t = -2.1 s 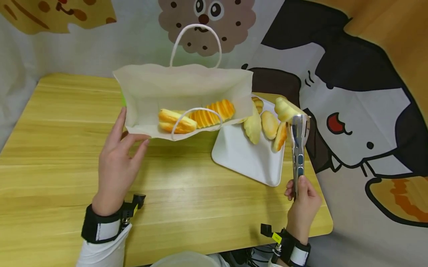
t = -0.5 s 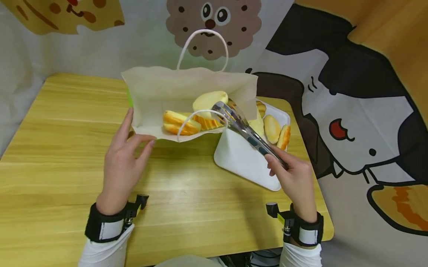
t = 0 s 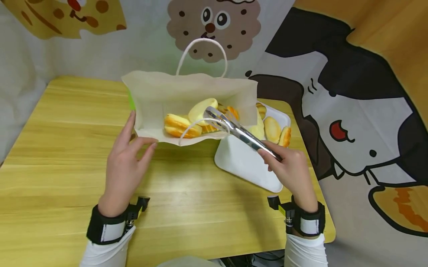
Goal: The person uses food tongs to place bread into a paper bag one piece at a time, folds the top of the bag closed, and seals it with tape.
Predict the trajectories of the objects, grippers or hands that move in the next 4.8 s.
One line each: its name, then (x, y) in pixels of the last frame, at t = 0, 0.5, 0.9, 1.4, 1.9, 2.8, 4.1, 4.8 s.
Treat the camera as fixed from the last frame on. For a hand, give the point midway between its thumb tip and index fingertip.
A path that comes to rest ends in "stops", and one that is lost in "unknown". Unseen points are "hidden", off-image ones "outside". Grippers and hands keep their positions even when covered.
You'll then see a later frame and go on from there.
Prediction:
metal food tongs: (238, 131) (236, 132) (235, 128) (233, 124) (230, 127) (238, 127) (298, 158) (292, 167)
triangular bread: (202, 111) (200, 111) (200, 109) (199, 103) (191, 106) (187, 116) stops
right hand: (262, 149) (261, 148) (259, 145) (255, 140) (255, 143) (261, 145) (307, 185) (301, 186)

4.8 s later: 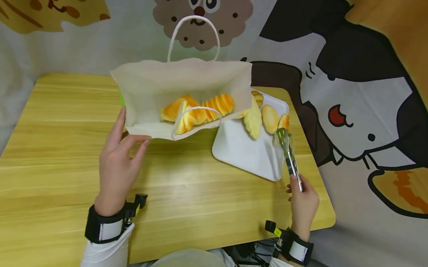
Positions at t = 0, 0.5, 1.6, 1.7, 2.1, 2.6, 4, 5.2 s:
metal food tongs: (289, 156) (294, 159) (287, 158) (287, 158) (290, 157) (299, 151) (280, 127) (247, 121)
long orange-topped bread: (283, 125) (282, 127) (283, 128) (284, 128) (288, 128) (299, 118) (238, 77) (191, 98)
right hand: (298, 175) (301, 175) (295, 172) (295, 173) (298, 177) (306, 176) (304, 144) (271, 133)

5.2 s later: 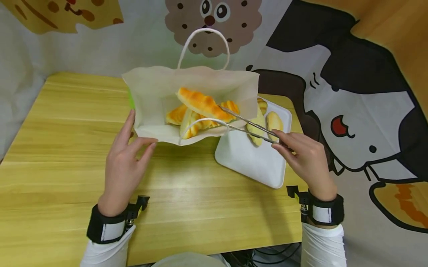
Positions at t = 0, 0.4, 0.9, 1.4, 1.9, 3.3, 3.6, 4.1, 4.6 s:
metal food tongs: (253, 128) (238, 126) (225, 122) (220, 123) (215, 121) (252, 115) (268, 120) (282, 132) (283, 141)
long orange-topped bread: (203, 105) (194, 108) (183, 105) (176, 106) (164, 102) stops
right hand: (276, 140) (263, 136) (250, 133) (243, 132) (238, 130) (272, 143) (284, 152) (288, 163) (289, 170)

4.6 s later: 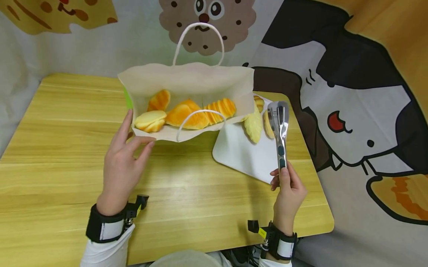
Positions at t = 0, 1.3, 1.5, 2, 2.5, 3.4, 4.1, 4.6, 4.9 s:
metal food tongs: (280, 137) (270, 152) (269, 152) (267, 153) (264, 151) (269, 152) (279, 161) (295, 163) (298, 162)
croissant: (253, 125) (253, 125) (253, 125) (253, 125) (252, 120) (256, 122) (267, 129) (284, 124) (287, 120)
right hand: (287, 166) (278, 177) (277, 177) (276, 176) (273, 172) (275, 171) (285, 182) (299, 186) (303, 186)

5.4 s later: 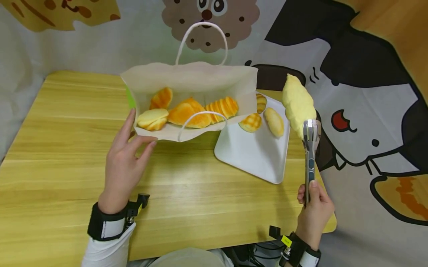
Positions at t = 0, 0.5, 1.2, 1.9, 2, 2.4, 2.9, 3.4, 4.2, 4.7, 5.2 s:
metal food tongs: (310, 154) (314, 148) (296, 143) (253, 113) (248, 111) (229, 112) (242, 114) (246, 114) (260, 123) (277, 126) (285, 135)
croissant: (298, 106) (296, 88) (250, 97) (202, 93) (196, 91) (184, 96) (184, 114) stops
right hand: (313, 183) (319, 177) (316, 169) (286, 132) (279, 128) (259, 122) (267, 129) (272, 132) (280, 147) (281, 152) (285, 162)

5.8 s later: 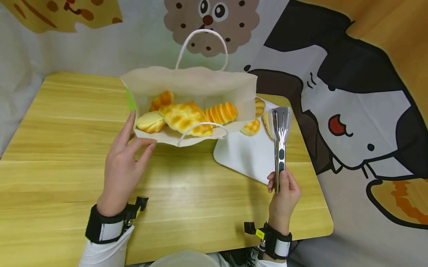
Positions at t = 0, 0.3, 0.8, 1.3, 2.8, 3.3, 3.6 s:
metal food tongs: (280, 145) (282, 148) (283, 152) (280, 155) (293, 153) (288, 148) (283, 146)
right hand: (283, 171) (284, 173) (285, 176) (284, 179) (298, 171) (296, 165) (292, 162)

